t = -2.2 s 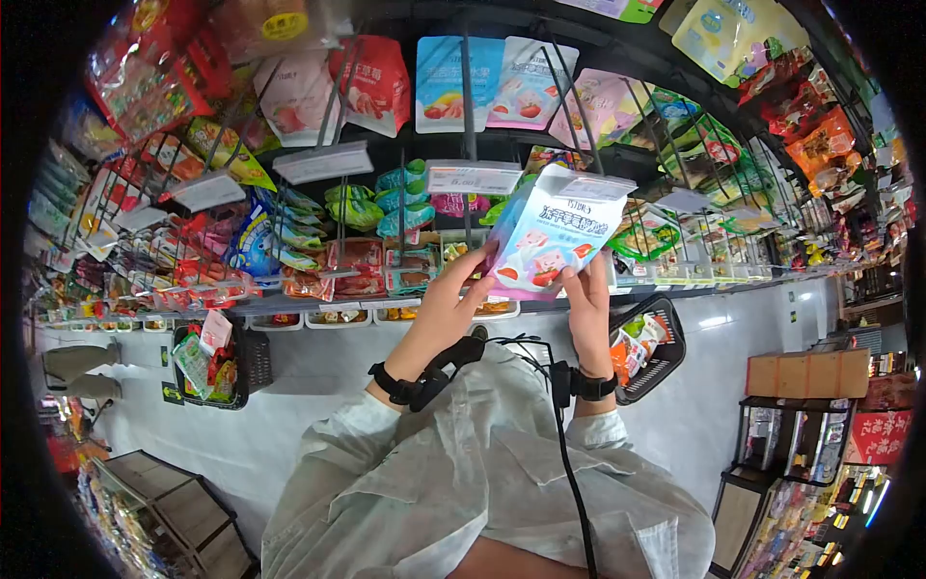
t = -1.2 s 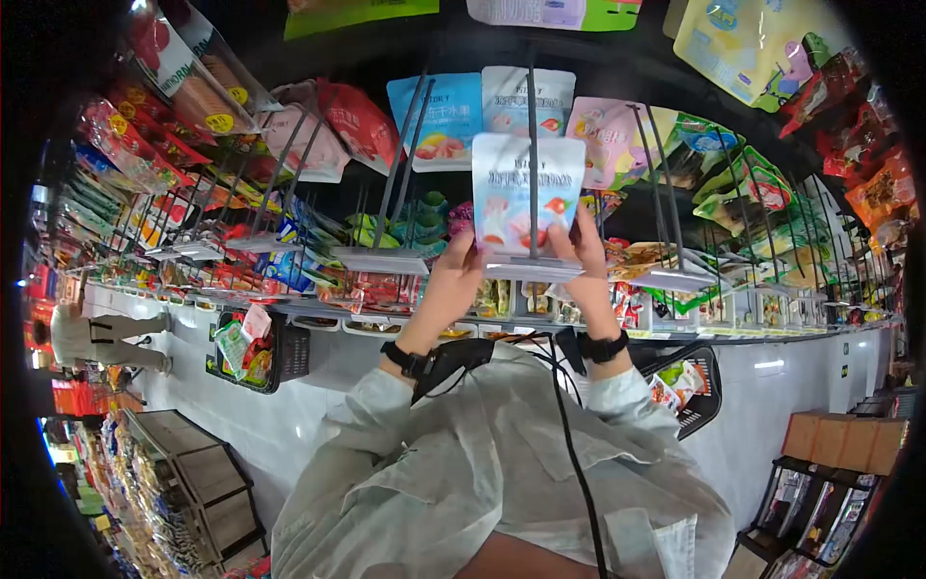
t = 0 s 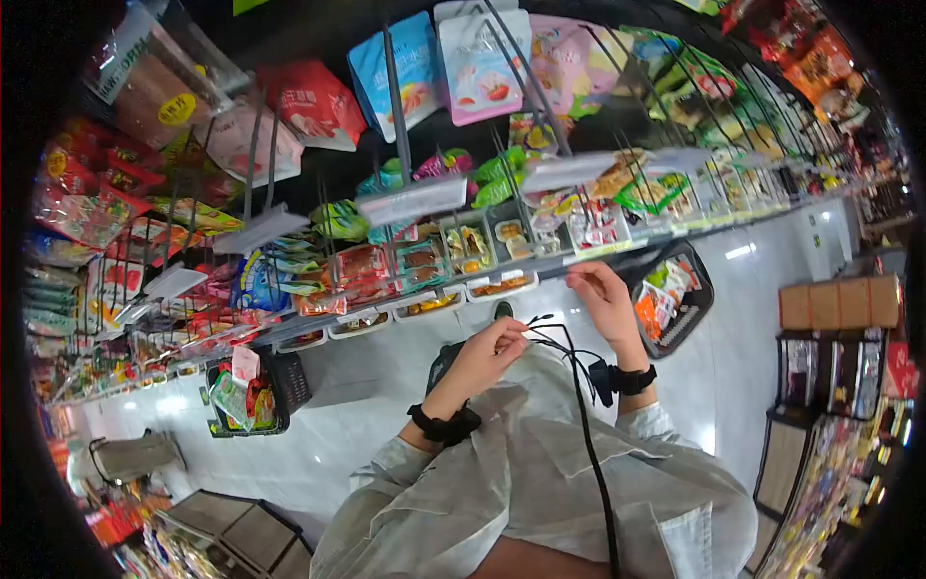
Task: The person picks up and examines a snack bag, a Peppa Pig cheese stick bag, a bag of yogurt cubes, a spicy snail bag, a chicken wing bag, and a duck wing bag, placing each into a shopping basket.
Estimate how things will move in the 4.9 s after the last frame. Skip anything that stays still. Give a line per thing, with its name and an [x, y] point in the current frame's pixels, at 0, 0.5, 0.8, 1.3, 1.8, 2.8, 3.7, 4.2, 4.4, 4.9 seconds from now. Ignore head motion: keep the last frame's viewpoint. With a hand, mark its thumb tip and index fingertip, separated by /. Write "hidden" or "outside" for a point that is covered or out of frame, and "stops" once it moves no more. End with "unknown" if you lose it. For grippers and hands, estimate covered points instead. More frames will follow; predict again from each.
white and red spicy snail bag: [661, 300] [661, 300] [661, 300] [661, 300] [661, 300] [661, 300] [698, 294] [773, 311] [781, 324] [759, 424]
left hand: [525, 341]/[525, 331] [578, 411]/[581, 399] [638, 434]/[639, 424] [700, 463]/[699, 458] [758, 384]/[756, 382] [694, 308]/[691, 308] [688, 318]/[684, 317] [742, 283]/[739, 283] [767, 318]/[767, 298] [750, 432]/[742, 414]
right hand: [576, 281]/[572, 273] [627, 395]/[627, 386] [674, 425]/[674, 417] [723, 449]/[724, 444] [767, 415]/[766, 411] [674, 313]/[673, 311] [701, 297]/[699, 296] [778, 309]/[775, 306] [788, 326]/[785, 324] [779, 417]/[780, 413]

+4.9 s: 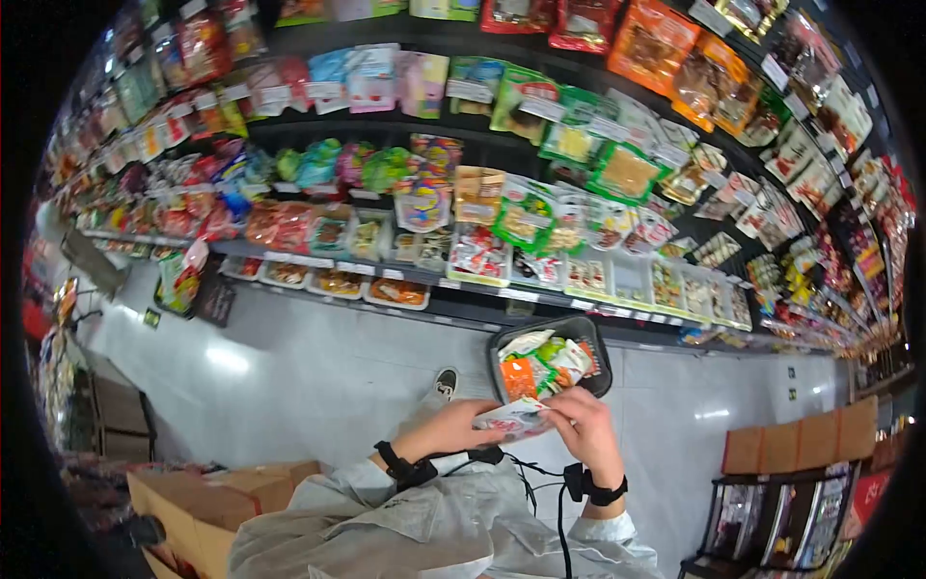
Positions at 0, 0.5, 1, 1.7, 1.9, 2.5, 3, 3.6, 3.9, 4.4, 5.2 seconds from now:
white and red spicy snail bag: [514, 421] [398, 423] [256, 338] [248, 256] [267, 244] [245, 256] [226, 275] [278, 338] [359, 424] [455, 500] [601, 392]
left hand: [503, 435]/[501, 410] [369, 427]/[365, 424] [226, 346]/[238, 340] [251, 286]/[258, 277] [254, 269]/[262, 260] [213, 273]/[226, 258] [201, 285]/[212, 279] [246, 335]/[263, 327] [325, 425]/[341, 412] [443, 479]/[447, 478] [598, 371]/[597, 379]
right hand: [547, 415]/[547, 406] [444, 414]/[449, 410] [267, 384]/[276, 354] [262, 270]/[271, 249] [274, 267]/[285, 245] [247, 284]/[253, 270] [224, 296]/[236, 289] [268, 365]/[285, 362] [348, 451]/[361, 442] [445, 521]/[458, 512] [606, 496]/[616, 483]

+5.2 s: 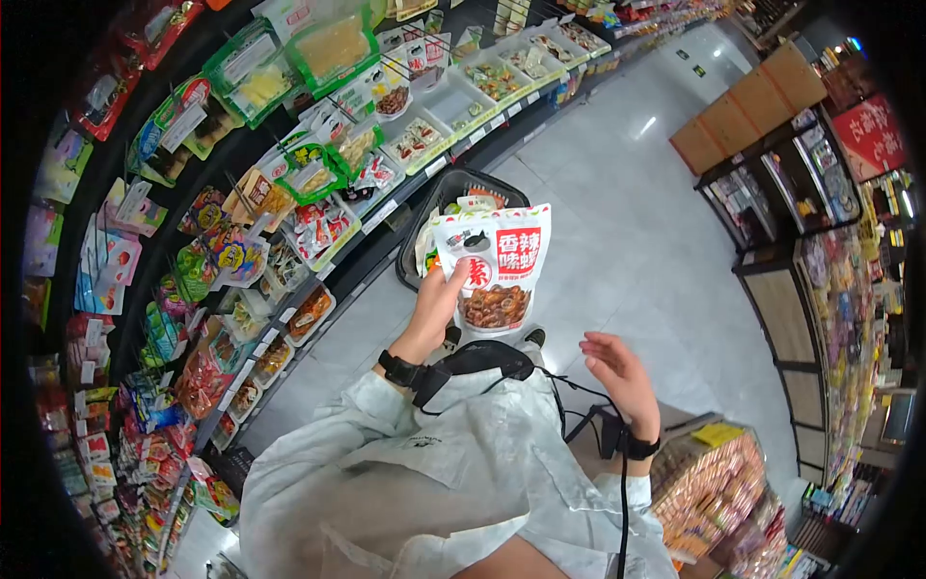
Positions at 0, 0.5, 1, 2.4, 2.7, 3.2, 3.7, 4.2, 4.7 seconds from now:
white and red spicy snail bag: [493, 268] [583, 229] [546, 150] [465, 98] [464, 99] [461, 96] [437, 69] stops
left hand: [465, 261]/[477, 262] [574, 220]/[572, 227] [531, 139]/[534, 146] [457, 94]/[458, 101] [457, 95]/[459, 101] [451, 94]/[450, 98] [439, 74]/[436, 85] [464, 126]/[464, 129] [491, 219]/[494, 216]
right hand: [589, 363]/[589, 339] [694, 307]/[691, 292] [616, 141]/[608, 129] [479, 73]/[475, 78] [478, 76]/[474, 79] [472, 71]/[470, 77] [452, 55]/[456, 63] [460, 88]/[460, 96] [582, 107]/[579, 113]

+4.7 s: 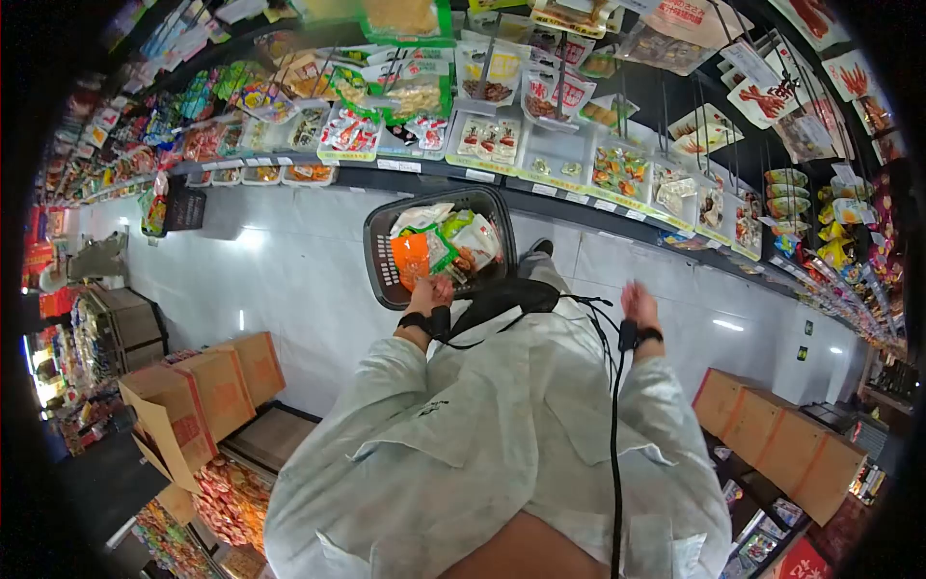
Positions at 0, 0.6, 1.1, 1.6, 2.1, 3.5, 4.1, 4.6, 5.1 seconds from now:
cream chicken wing bag: [479, 240] [479, 240] [479, 240] [479, 240] [479, 240] [369, 302] [214, 322] [176, 250] [182, 235]
left hand: [434, 271]/[440, 271] [436, 317]/[440, 317] [390, 374]/[393, 373] [339, 353]/[344, 352] [326, 386]/[333, 384] [256, 330]/[263, 323] [200, 365]/[206, 356] [97, 303]/[98, 291] unknown
right hand: [636, 281]/[629, 281] [604, 396]/[598, 395] [553, 407]/[547, 408] [540, 358]/[538, 356] [484, 276]/[485, 277] [372, 323]/[375, 309] [211, 342]/[217, 330] [166, 269]/[172, 261] [166, 267]/[173, 257]

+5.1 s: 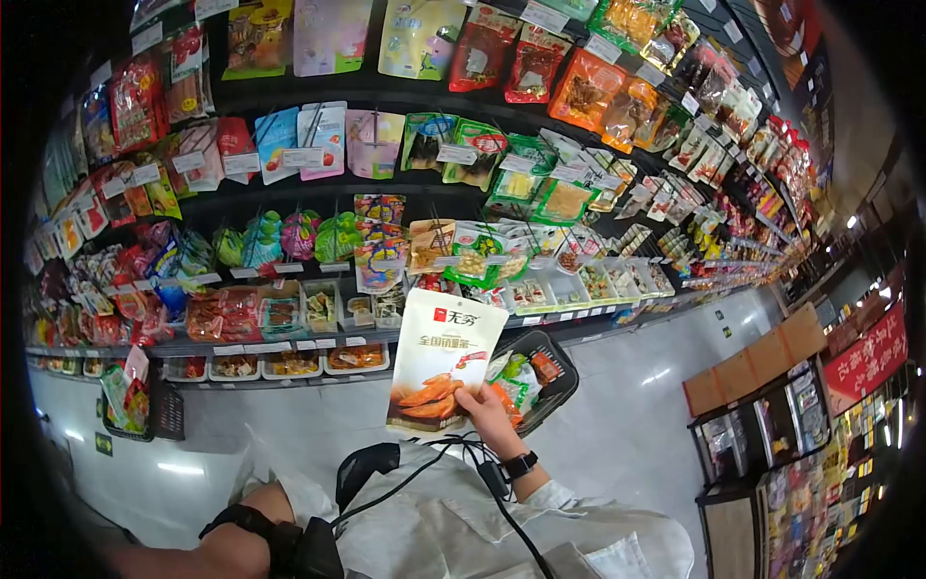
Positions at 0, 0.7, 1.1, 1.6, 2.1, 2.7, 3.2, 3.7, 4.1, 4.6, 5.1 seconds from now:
cream chicken wing bag: [444, 362] [413, 378] [404, 365] [406, 355] [402, 357] [405, 358] [445, 395] [488, 432] [560, 460] [649, 475] [707, 421]
right hand: [458, 391]/[453, 383] [422, 407]/[418, 395] [419, 390]/[417, 389] [426, 382]/[422, 374] stops

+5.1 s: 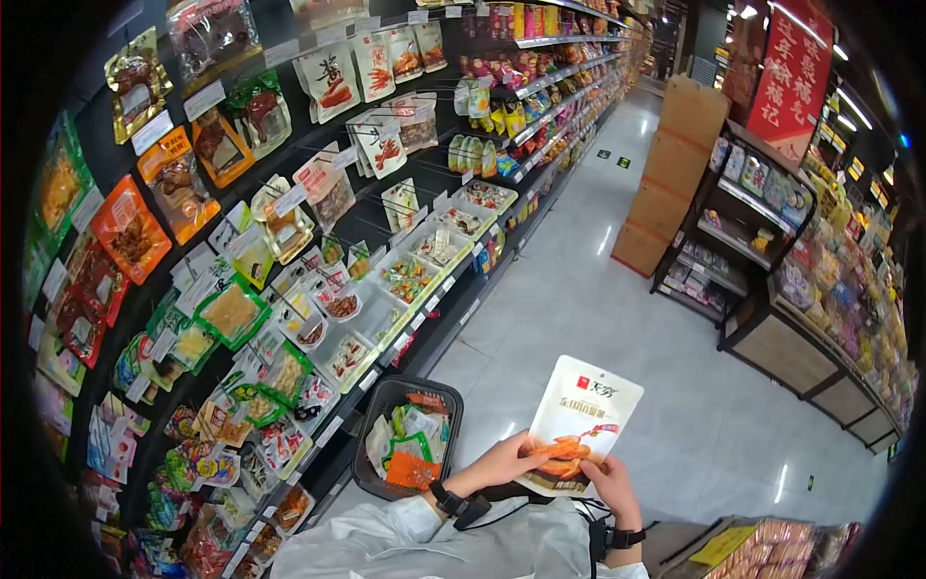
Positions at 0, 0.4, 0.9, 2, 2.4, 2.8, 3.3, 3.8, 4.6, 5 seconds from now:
cream chicken wing bag: [577, 426] [559, 332] [569, 219] [535, 180] [551, 198] [543, 193] [533, 180] [514, 195] [517, 138] [520, 138]
left hand: [545, 458]/[540, 449] [544, 353]/[540, 349] [568, 237]/[558, 235] [542, 192]/[537, 196] [565, 208]/[562, 217] [559, 201]/[553, 209] [538, 190]/[536, 199] [516, 210]/[515, 218] [540, 159]/[520, 151] [541, 157]/[523, 152]
right hand: [581, 467]/[581, 457] [575, 357]/[573, 356] [583, 235]/[578, 234] [556, 181]/[551, 183] [567, 194]/[563, 197] [562, 186]/[558, 189] [553, 181]/[546, 184] [543, 196]/[535, 199] [544, 146]/[538, 148] [550, 151]/[539, 148]

